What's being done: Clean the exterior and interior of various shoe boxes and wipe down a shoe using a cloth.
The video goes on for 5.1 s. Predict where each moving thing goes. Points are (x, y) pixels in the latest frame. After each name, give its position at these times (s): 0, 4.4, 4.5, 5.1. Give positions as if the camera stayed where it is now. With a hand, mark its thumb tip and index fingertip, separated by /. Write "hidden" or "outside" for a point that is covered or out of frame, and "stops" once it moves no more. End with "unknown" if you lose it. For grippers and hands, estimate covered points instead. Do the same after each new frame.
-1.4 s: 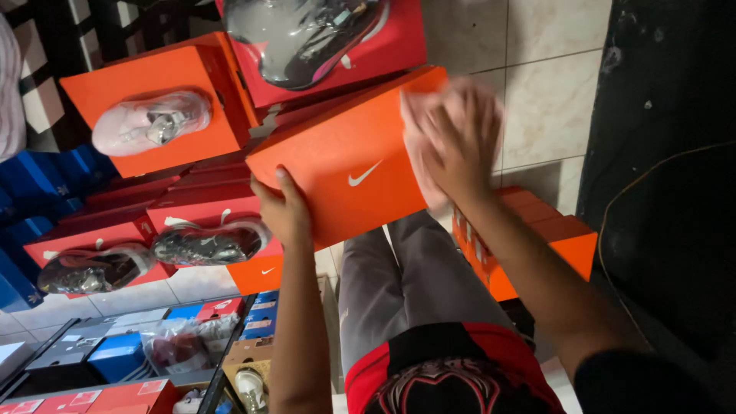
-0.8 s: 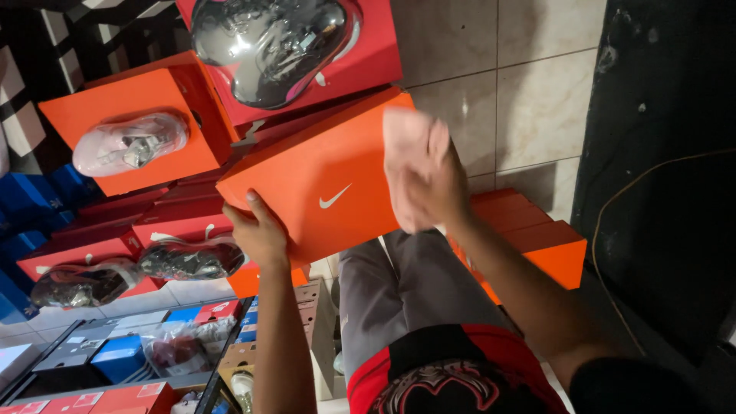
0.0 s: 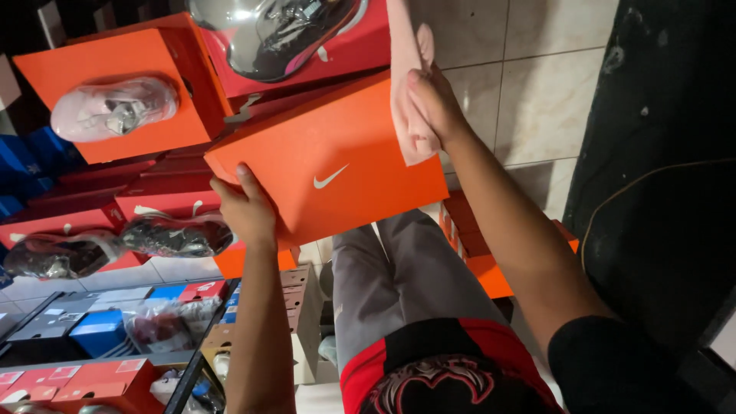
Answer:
pink cloth: (409, 98) (386, 191) (398, 188) (422, 176)
left hand: (239, 168)/(229, 181) (249, 175)/(219, 160) (246, 177)/(220, 158) (254, 173)/(223, 160)
right hand: (413, 82)/(411, 63) (401, 191)/(371, 178) (419, 186)/(392, 174) (437, 173)/(428, 154)

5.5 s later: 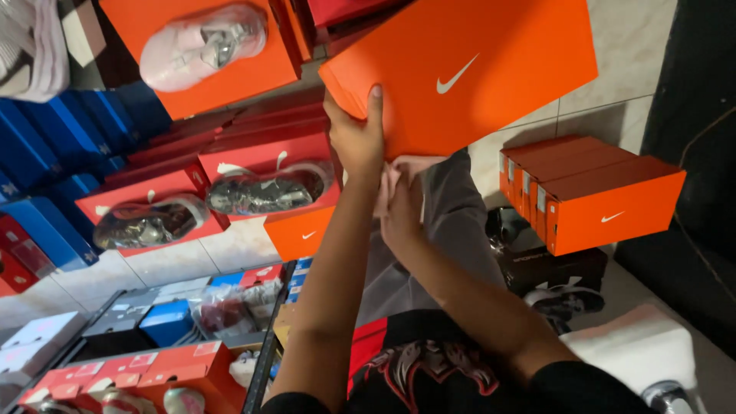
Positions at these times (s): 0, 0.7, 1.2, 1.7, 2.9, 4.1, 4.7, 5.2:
orange Nike shoe box: (460, 71) (446, 73) (454, 65) (459, 58) (456, 56) outside outside outside
pink cloth: (394, 181) (405, 162) (347, 119) (353, 118) (387, 29) outside outside outside
left hand: (376, 89)/(329, 86) (420, 196)/(397, 171) (344, 103)/(310, 77) (345, 101)/(324, 82) outside outside outside outside
right hand: (400, 172)/(404, 162) (445, 165)/(395, 144) (442, 93)/(439, 21) (445, 92)/(443, 21) (446, 103)/(447, 42) outside outside outside

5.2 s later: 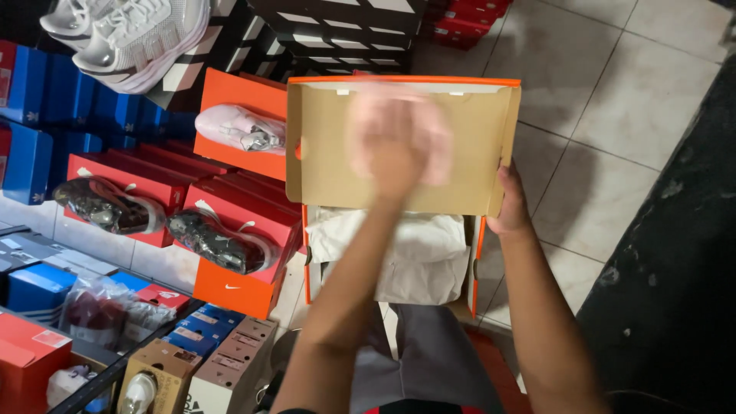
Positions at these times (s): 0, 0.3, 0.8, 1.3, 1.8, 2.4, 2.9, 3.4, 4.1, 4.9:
orange Nike shoe box: (397, 198) (399, 195) (397, 200) (399, 197) (403, 199) (402, 199) (410, 199) (411, 192) (406, 227) (396, 254)
pink cloth: (399, 132) (428, 132) (475, 151) (426, 159) (358, 132) (347, 128) (345, 136) (420, 133) (418, 342) (299, 276)
left hand: (420, 140)/(404, 119) (445, 146)/(443, 108) (493, 181)/(499, 146) (440, 185)/(435, 158) (394, 146)/(367, 110) (380, 139)/(360, 124) (380, 149)/(361, 142) (446, 157)/(426, 160) (414, 353)/(413, 347) (329, 249)/(324, 240)
right hand: (503, 168)/(492, 147) (514, 166)/(498, 146) (515, 168)/(499, 150) (508, 167)/(496, 148) (501, 171)/(495, 146) (505, 170)/(497, 149) (517, 168)/(506, 147) (518, 170)/(510, 142) (534, 235)/(530, 211) (470, 244)/(488, 241)

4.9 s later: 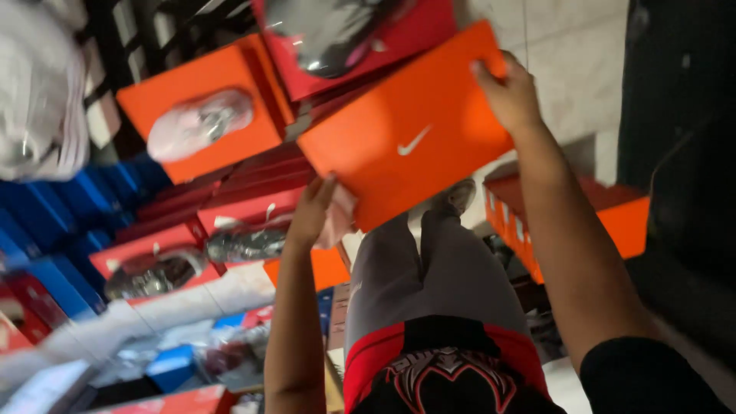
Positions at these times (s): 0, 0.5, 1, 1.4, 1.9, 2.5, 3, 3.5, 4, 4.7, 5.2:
orange Nike shoe box: (408, 132) (524, 200) (603, 247) (621, 276) (616, 266) (604, 266) (605, 265) (620, 264) (619, 263) (613, 264) (621, 267)
pink cloth: (336, 215) (526, 246) (508, 296) (541, 313) (541, 302) (534, 296) (531, 296) (542, 297) (531, 295) (526, 288) (483, 283)
left hand: (342, 170)/(334, 171) (540, 183)/(538, 180) (516, 262)/(507, 257) (565, 299)/(543, 286) (555, 282)/(543, 274) (551, 271)/(532, 266) (546, 274)/(529, 263) (561, 272)/(537, 263) (547, 273)/(532, 269) (548, 277)/(525, 255) (485, 292)/(495, 273)

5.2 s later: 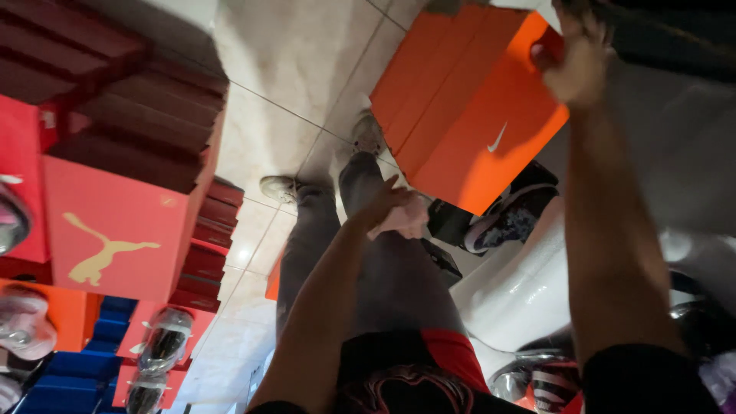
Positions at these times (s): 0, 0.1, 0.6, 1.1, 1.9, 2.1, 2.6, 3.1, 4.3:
orange Nike shoe box: (274, 281) (274, 281) (274, 281) (274, 281) (274, 281) (274, 281) (274, 281) (296, 273) outside
pink cloth: (403, 216) (384, 216) outside outside outside outside (300, 265) (315, 238) (208, 315)
left hand: (405, 227)/(416, 192) (400, 206)/(391, 180) outside/(103, 365) outside outside outside (292, 353)/(290, 352) (290, 276)/(286, 288) outside
right hand: (537, 54)/(556, 2) (529, 72)/(543, 33) outside/(165, 379) outside outside outside (293, 270)/(306, 267) (309, 240)/(318, 242) (210, 321)/(213, 319)

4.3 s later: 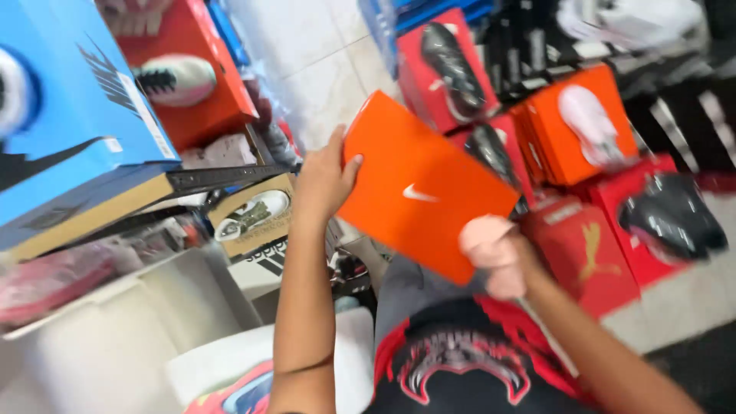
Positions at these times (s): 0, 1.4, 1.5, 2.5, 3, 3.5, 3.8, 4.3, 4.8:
orange Nike shoe box: (423, 190) (593, 269) (586, 268) (613, 274) (610, 269) (613, 271) (607, 272) (609, 270) (614, 269)
pink cloth: (493, 253) (627, 333) (635, 330) (669, 278) (676, 285) (627, 213) (663, 267) (673, 271) (633, 229)
left hand: (358, 155)/(341, 128) (559, 233)/(551, 213) (561, 233)/(553, 215) (592, 219)/(585, 205) (588, 219)/(582, 203) (589, 217)/(581, 203) (578, 219)/(570, 205) (584, 217)/(576, 204) (597, 215)/(590, 201)
right hand: (476, 234)/(470, 229) (650, 326)/(652, 326) (646, 327)/(668, 330) (646, 263)/(671, 258) (679, 277)/(673, 279) (634, 196)/(615, 196) (654, 239)/(633, 241) (661, 241)/(638, 237) (632, 208)/(610, 202)

